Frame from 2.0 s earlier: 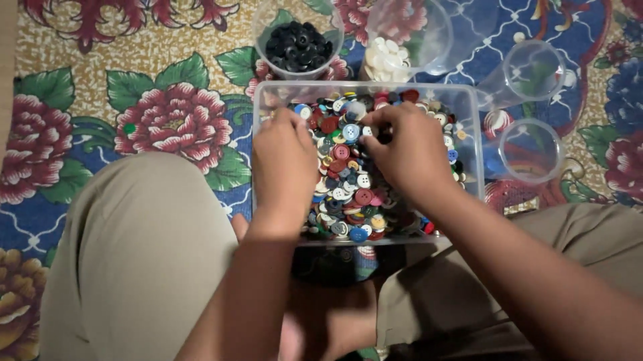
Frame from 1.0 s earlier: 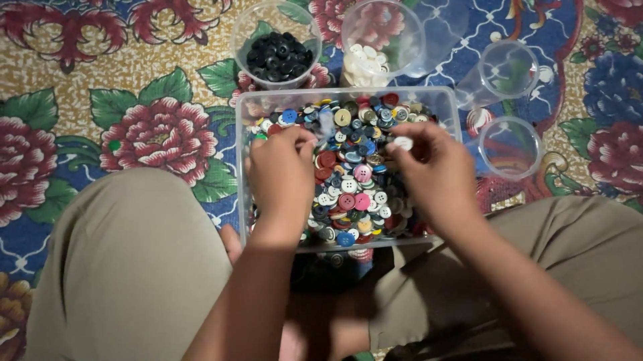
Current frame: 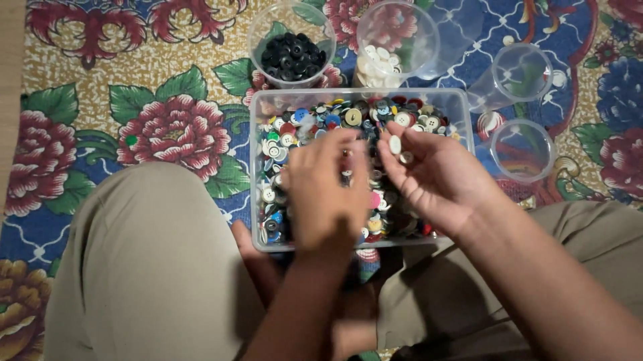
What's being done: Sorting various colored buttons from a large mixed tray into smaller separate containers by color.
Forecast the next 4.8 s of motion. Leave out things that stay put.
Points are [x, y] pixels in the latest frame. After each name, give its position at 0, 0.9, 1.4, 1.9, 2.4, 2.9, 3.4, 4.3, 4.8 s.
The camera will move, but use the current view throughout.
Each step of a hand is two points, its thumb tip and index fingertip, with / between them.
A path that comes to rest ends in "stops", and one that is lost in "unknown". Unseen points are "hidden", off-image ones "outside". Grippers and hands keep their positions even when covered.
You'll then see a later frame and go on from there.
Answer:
left hand: [361, 152]/[358, 136] [320, 167]/[313, 148] [352, 174]/[351, 148] [356, 132]/[327, 130] [366, 131]/[320, 122] [377, 130]/[330, 124] [362, 152]/[297, 142] [377, 112]/[335, 133] [447, 166]/[378, 143]
right hand: [410, 132]/[392, 127] [437, 123]/[446, 81] [386, 164]/[382, 140] [379, 172]/[374, 140] [396, 174]/[387, 142] [403, 180]/[392, 150] [411, 182]/[397, 146] [373, 217]/[371, 174] [386, 181]/[394, 146]

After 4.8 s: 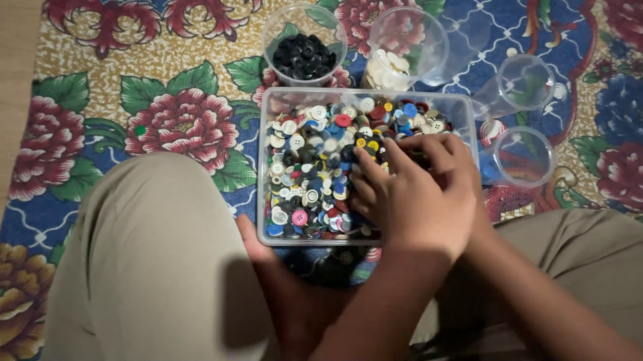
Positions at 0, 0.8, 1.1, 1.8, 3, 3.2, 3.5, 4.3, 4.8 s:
left hand: [453, 171]/[385, 147] [399, 181]/[372, 142] [334, 156]/[325, 138] [345, 153]/[334, 146] [374, 170]/[360, 146] [401, 221]/[399, 158] [347, 201]/[354, 158] [363, 223]/[366, 205] [368, 219]/[368, 205]
right hand: [392, 184]/[401, 150] [426, 175]/[427, 147] [424, 169]/[421, 145] [420, 173]/[422, 146] [424, 178]/[430, 149] [414, 163]/[415, 143] [375, 161]/[378, 129] [386, 209]/[385, 186] [416, 189]/[423, 171]

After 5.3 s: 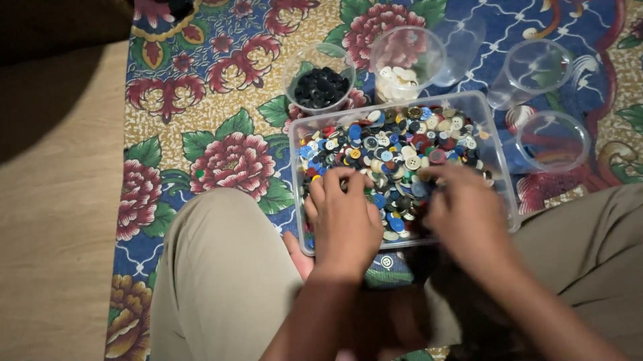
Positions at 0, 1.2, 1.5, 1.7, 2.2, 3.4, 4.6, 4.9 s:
left hand: [367, 207]/[370, 192] [443, 185]/[441, 184] [425, 172]/[419, 174] [381, 178]/[385, 175] [368, 195]/[371, 173] [375, 197]/[364, 157] [380, 203]/[385, 168] [375, 208]/[380, 168]
right hand: [442, 197]/[426, 174] [471, 172]/[462, 157] [470, 183]/[464, 174] [448, 179]/[441, 169] [460, 134]/[450, 129] [416, 183]/[426, 160] [461, 216]/[459, 202] [462, 204]/[458, 196]

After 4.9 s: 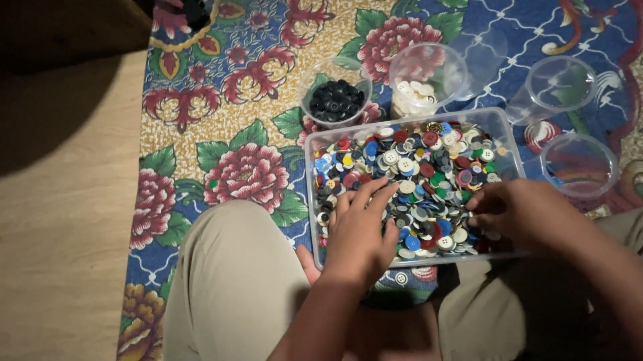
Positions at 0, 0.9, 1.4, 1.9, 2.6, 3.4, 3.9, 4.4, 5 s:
small handful of cream buttons: hidden [412, 164] [449, 172] hidden hidden [450, 159] [457, 156] hidden hidden
left hand: [390, 229]/[394, 187] [385, 237]/[390, 196] [384, 238]/[392, 196] [383, 238]/[389, 197] [387, 225]/[386, 204] [391, 231]/[384, 201] [393, 218]/[392, 174] [416, 190]/[400, 153] [428, 220]/[413, 182]
right hand: [482, 225]/[477, 215] [409, 173]/[418, 169] [452, 181]/[452, 168] [470, 198]/[464, 189] [470, 179]/[462, 178] [450, 168]/[451, 151] [458, 165]/[469, 152] [486, 182]/[489, 194] [493, 156]/[467, 148]

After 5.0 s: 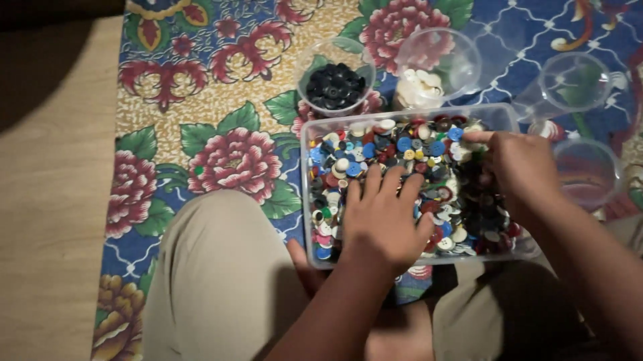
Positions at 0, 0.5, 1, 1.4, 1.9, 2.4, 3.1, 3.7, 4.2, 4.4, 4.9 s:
small handful of cream buttons: hidden [448, 145] [471, 159] [493, 172] [474, 182] [449, 70] hidden hidden hidden hidden hidden
left hand: [427, 215]/[412, 174] [393, 204]/[387, 175] [392, 204]/[388, 175] [393, 204]/[388, 177] [394, 205]/[389, 176] [397, 203]/[390, 174] [398, 205]/[394, 176] [395, 207]/[394, 176] stops
right hand: [496, 150]/[469, 140] [449, 155]/[462, 154] [467, 152]/[461, 165] [502, 161]/[494, 146] [487, 168]/[460, 158] [527, 36]/[461, 58] [425, 190]/[435, 157] [470, 169]/[472, 147] [458, 155]/[463, 144] [490, 136]/[475, 132] [457, 170]/[467, 159]

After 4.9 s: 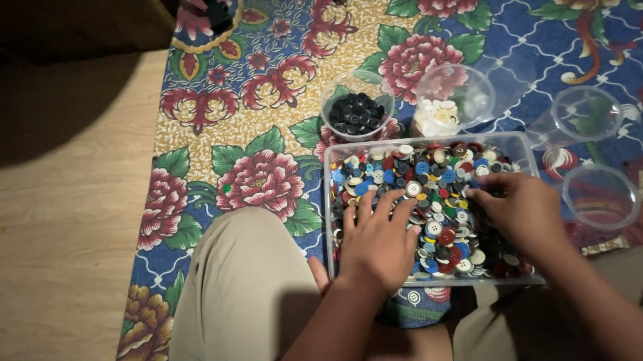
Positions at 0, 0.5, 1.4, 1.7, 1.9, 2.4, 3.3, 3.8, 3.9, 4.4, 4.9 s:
small pale blue button: hidden hidden [452, 188] [468, 194] [520, 179] hidden hidden hidden hidden hidden hidden
left hand: [412, 231]/[410, 201] [413, 231]/[411, 202] [411, 232]/[409, 201] [415, 229]/[412, 204] [412, 228]/[410, 199] [410, 226]/[409, 199] [411, 222]/[411, 199] [422, 231]/[413, 201] [420, 232]/[412, 201] [421, 236]/[416, 197] [391, 240]/[408, 206]
right hand: [475, 196]/[485, 186] [462, 188]/[476, 195] [456, 193]/[467, 196] [473, 197]/[476, 184] [539, 185]/[518, 179] [602, 196]/[585, 174] [472, 210]/[444, 189] [458, 211]/[450, 184] [463, 219]/[452, 197] [458, 226]/[456, 189] [463, 259]/[455, 221]

